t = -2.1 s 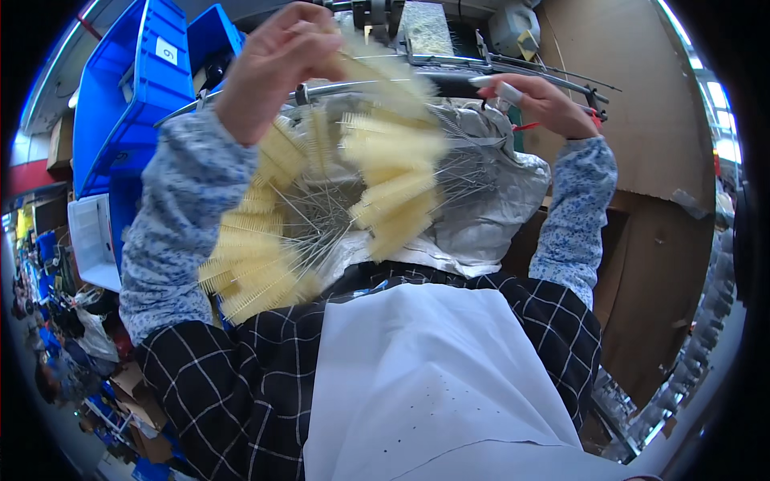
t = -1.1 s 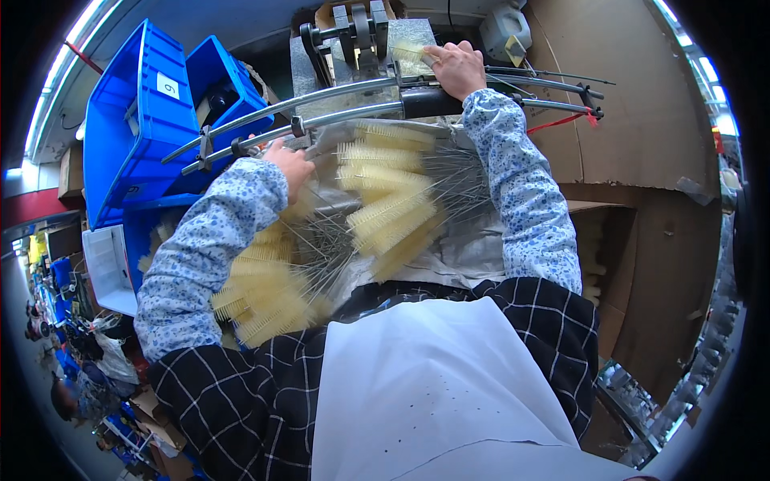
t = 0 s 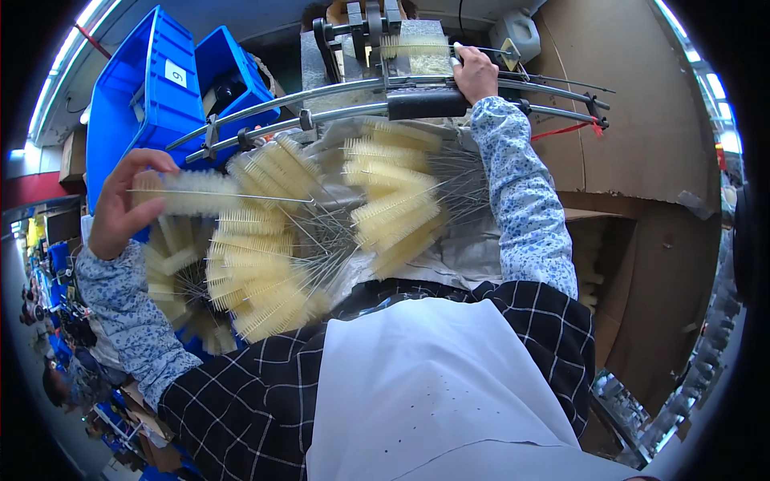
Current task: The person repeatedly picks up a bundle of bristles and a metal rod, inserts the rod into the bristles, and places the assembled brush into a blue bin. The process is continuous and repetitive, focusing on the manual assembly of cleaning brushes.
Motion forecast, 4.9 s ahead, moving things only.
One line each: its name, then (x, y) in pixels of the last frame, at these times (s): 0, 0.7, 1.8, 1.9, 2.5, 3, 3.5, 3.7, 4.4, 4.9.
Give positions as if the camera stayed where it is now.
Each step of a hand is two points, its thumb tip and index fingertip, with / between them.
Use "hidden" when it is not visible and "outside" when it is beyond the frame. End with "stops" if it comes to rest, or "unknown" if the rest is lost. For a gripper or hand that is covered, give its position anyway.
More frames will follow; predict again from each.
yellow bottle brush: (416, 47) (358, 50) (386, 148) stops
yellow bottle brush: (192, 194) (218, 142) (385, 115) (379, 113) (432, 52) (431, 49) (430, 50) (430, 50) (440, 47) (399, 47)
sliding carriage with black grip: (427, 103) (359, 112) (445, 105) (445, 105) (445, 105) (445, 105) (445, 105) (445, 105) (452, 104) (403, 106)
left hand: (159, 206)/(164, 168) (161, 156)/(167, 120) (379, 104)/(380, 87) (347, 122)/(347, 90) (252, 197)/(253, 151) (236, 206)/(240, 168) (197, 191)/(200, 163) (194, 197)/(197, 168) (188, 191)/(190, 157) (173, 190)/(172, 153)
right hand: (458, 62)/(459, 46) (403, 61)/(402, 55) (410, 126)/(395, 109) (406, 113)/(394, 97) (442, 58)/(433, 48) (440, 54)/(429, 45) (446, 56)/(433, 48) (444, 55)/(431, 49) (475, 62)/(482, 45) (439, 62)/(439, 48)

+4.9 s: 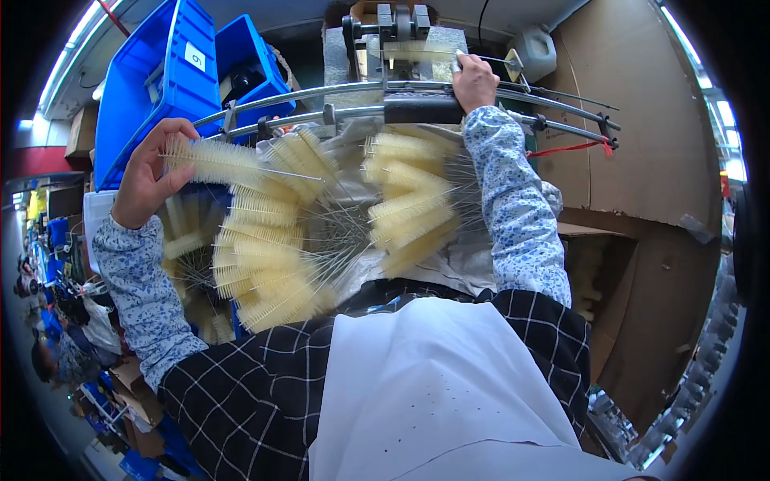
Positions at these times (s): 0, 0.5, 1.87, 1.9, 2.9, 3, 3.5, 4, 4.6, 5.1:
yellow bottle brush: (420, 52) (373, 51) (402, 179) stops
yellow bottle brush: hidden hidden hidden hidden (248, 186) (249, 187) (245, 177) (234, 170) (246, 150) (261, 92)
sliding carriage with black grip: (423, 109) (373, 110) (460, 110) (460, 110) (460, 110) (460, 110) (466, 112) (434, 109) (376, 112) (468, 114)
left hand: (190, 172)/(192, 134) (211, 159)/(216, 120) (308, 165)/(313, 129) (295, 175)/(301, 140) (219, 185)/(223, 165) (221, 186)/(227, 164) (208, 180)/(212, 155) (194, 178)/(195, 151) (202, 156)/(204, 128) (174, 110)/(176, 75)
right hand: (458, 70)/(459, 57) (416, 69)/(417, 56) (469, 72)/(456, 64) (470, 71)/(458, 62) (462, 68)/(453, 59) (463, 67)/(451, 57) (486, 72)/(495, 52) (466, 71)/(466, 57) (416, 67)/(417, 56) (496, 57)/(498, 53)

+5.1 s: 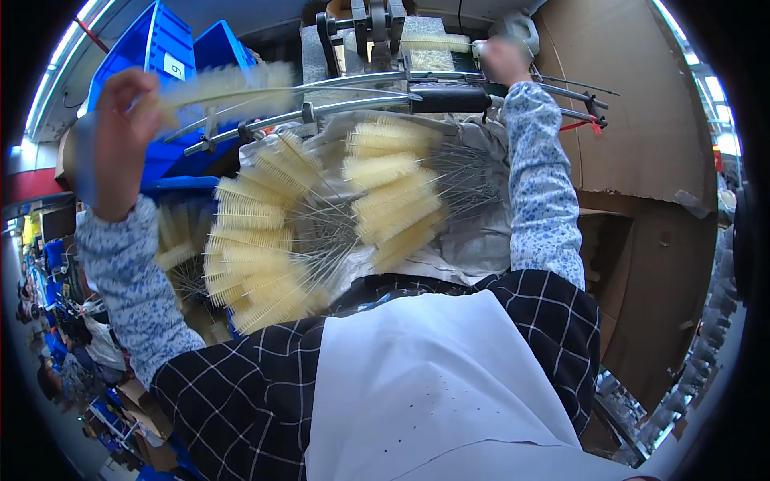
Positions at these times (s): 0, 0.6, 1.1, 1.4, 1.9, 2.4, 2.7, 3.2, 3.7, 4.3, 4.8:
yellow bottle brush: (229, 95) (442, 95) (424, 51) (420, 51) (422, 39) (414, 43) (386, 43) (355, 45) (432, 40) (388, 169) (388, 169)
yellow bottle brush: hidden hidden hidden hidden hidden (260, 275) (233, 262) (196, 187) (189, 192) (388, 118) (336, 192)
sliding carriage with black grip: (449, 100) (449, 100) (449, 100) (449, 100) (449, 100) (426, 97) (394, 100) (363, 105) (445, 99) stops
bunch of yellow bottle brushes: (392, 195) (392, 195) (391, 204) (394, 223) (393, 216) stops
left hand: (145, 121)/(144, 87) (432, 93)/(428, 71) (407, 223)/(419, 157) (416, 259)/(432, 194) (273, 261)/(266, 208) (236, 283)/(231, 268) (199, 264)/(193, 252) (136, 236)/(119, 218) (132, 229)/(119, 202) (347, 125)/(346, 107) (305, 192)/(299, 174)
right hand: (469, 42)/(470, 37) (457, 92)/(439, 85) (437, 56)/(426, 45) (434, 55)/(419, 45) (440, 45)/(436, 27) (453, 55)/(454, 43) (427, 55)/(427, 47) (397, 56)/(399, 49) (483, 44)/(482, 34) (439, 128)/(424, 100) (357, 208)/(339, 180)

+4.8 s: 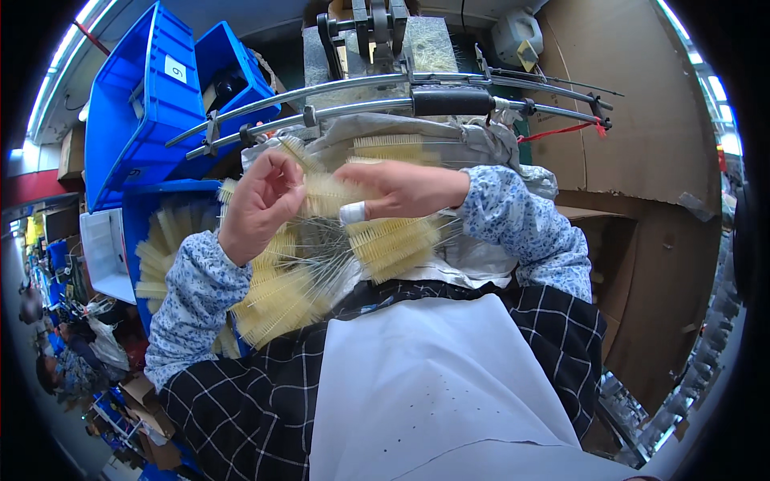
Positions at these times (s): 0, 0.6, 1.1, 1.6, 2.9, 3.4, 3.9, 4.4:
yellow bottle brush: (332, 194) (431, 50) (426, 50) (423, 45) (355, 48) (425, 44) (466, 45) (387, 159)
yellow bottle brush: hidden (254, 220) (247, 207) (223, 190) (221, 174) (198, 165) (293, 126) (374, 91)
sliding carriage with black grip: (452, 102) (452, 102) (452, 102) (452, 102) (362, 107) (434, 101) (449, 100) (449, 100)
left hand: (300, 194)/(295, 176) (236, 234)/(236, 212) (218, 206)/(217, 192) (180, 196)/(178, 174) (171, 181)/(168, 159) (146, 187)/(138, 165) (226, 133)/(227, 108) (295, 163)/(290, 108)
right hand: (354, 210)/(337, 182) (448, 55)/(432, 45) (442, 52)/(428, 46) (437, 46)/(421, 40) (402, 54)/(404, 50) (464, 57)/(463, 45) (517, 60)/(508, 53) (409, 95)/(399, 87)

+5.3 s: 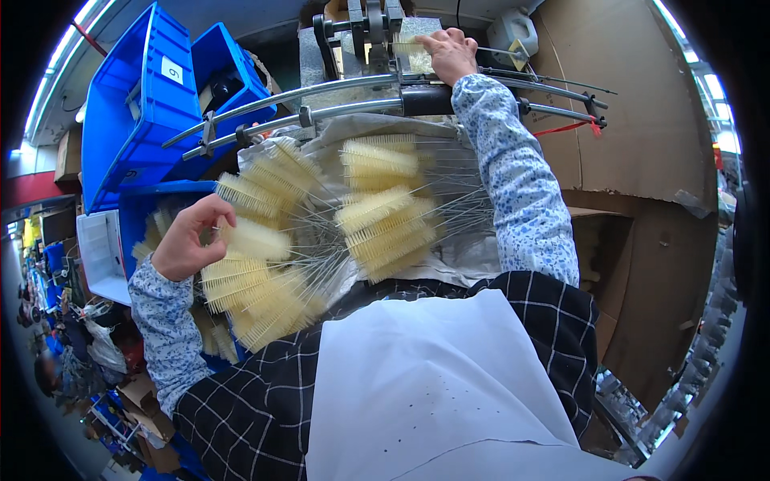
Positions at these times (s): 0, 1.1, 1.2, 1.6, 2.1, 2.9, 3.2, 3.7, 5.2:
yellow bottle brush: (415, 46) (350, 50) (347, 48) (404, 45) (444, 43) (387, 182) stops
yellow bottle brush: (255, 239) (204, 216) (211, 208) (204, 194) (258, 173) (418, 51) (417, 49) (416, 44) (394, 44)
yellow bottle brush: hidden hidden hidden hidden hidden (257, 248) (254, 247) (236, 239) (202, 198)
sliding carriage with black grip: (434, 100) (352, 109) (350, 108) (413, 101) (434, 100) (434, 100) (434, 100) (434, 100) (402, 100)
left hand: (221, 244)/(229, 226) (161, 234)/(152, 206) (168, 228)/(159, 198) (144, 225)/(137, 193) (210, 171)/(215, 135) (228, 261)/(224, 242) (226, 261)/(225, 239) (208, 231)/(206, 209) (159, 213)/(152, 178)
right hand: (437, 49)/(414, 38) (396, 57)/(394, 51) (391, 57)/(388, 50) (446, 59)/(443, 49) (504, 55)/(494, 49) (438, 59)/(430, 48) (433, 56)/(423, 46) (430, 48)/(415, 35) (439, 58)/(436, 48)

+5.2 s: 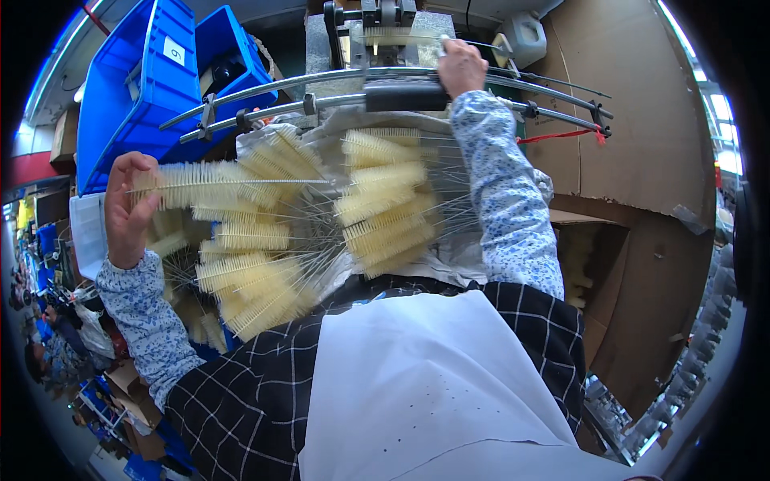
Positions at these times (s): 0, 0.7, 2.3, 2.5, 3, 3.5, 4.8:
yellow bottle brush: (402, 37) (445, 61) (381, 147) (381, 147) (381, 147) (381, 147) hidden
yellow bottle brush: (195, 184) (304, 127) (425, 39) (433, 39) (420, 37) (354, 39) (387, 162)
yellow bottle brush: hidden hidden (219, 181) (217, 180) (203, 174) (203, 174) (364, 114)
sliding carriage with black grip: (405, 95) (446, 97) (446, 97) (446, 97) (427, 95) (352, 99) (449, 99)
left hand: (151, 197)/(146, 161) (261, 124)/(269, 90) (191, 196)/(193, 161) (192, 194)/(195, 157) (176, 192)/(175, 153) (173, 190)/(174, 151) (363, 134)/(358, 87)
right hand: (447, 55)/(445, 45) (512, 75)/(500, 64) (441, 45)/(428, 33) (459, 47)/(467, 27) (461, 55)/(463, 40) (399, 48)/(399, 43) (400, 133)/(384, 116)

